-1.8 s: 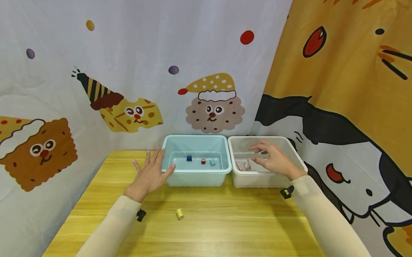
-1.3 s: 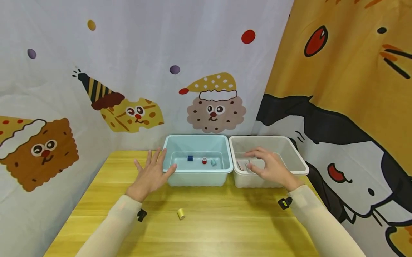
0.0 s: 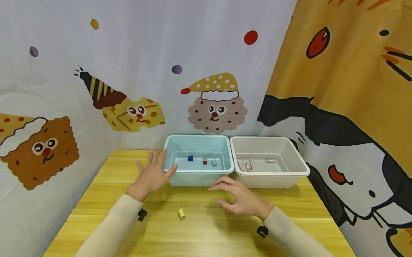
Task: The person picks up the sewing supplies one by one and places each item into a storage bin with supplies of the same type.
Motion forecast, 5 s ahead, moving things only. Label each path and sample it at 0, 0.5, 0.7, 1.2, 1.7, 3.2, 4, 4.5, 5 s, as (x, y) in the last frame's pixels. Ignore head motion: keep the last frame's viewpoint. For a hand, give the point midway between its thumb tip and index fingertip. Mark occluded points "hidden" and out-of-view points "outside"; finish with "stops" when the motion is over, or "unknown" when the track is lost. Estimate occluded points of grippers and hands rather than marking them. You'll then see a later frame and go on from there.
yellow thread spool: (182, 213) (182, 213) (182, 213) (182, 213) (182, 213) (182, 211) (184, 206) (184, 202) (185, 197)
right hand: (214, 198) (202, 205) (198, 207) (190, 211) (185, 214) (182, 213) (184, 209) (184, 205) (185, 199)

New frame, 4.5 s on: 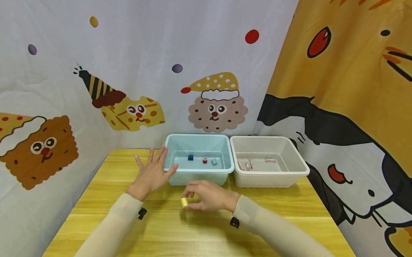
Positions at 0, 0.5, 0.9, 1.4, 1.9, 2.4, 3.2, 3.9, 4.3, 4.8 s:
yellow thread spool: (185, 202) (186, 197) (187, 189) (188, 180) (191, 171) (194, 164) (196, 156) (197, 147) (197, 143) (197, 142)
right hand: (185, 205) (186, 199) (187, 192) (188, 183) (191, 175) (194, 168) (196, 159) (196, 149) (197, 145) (197, 144)

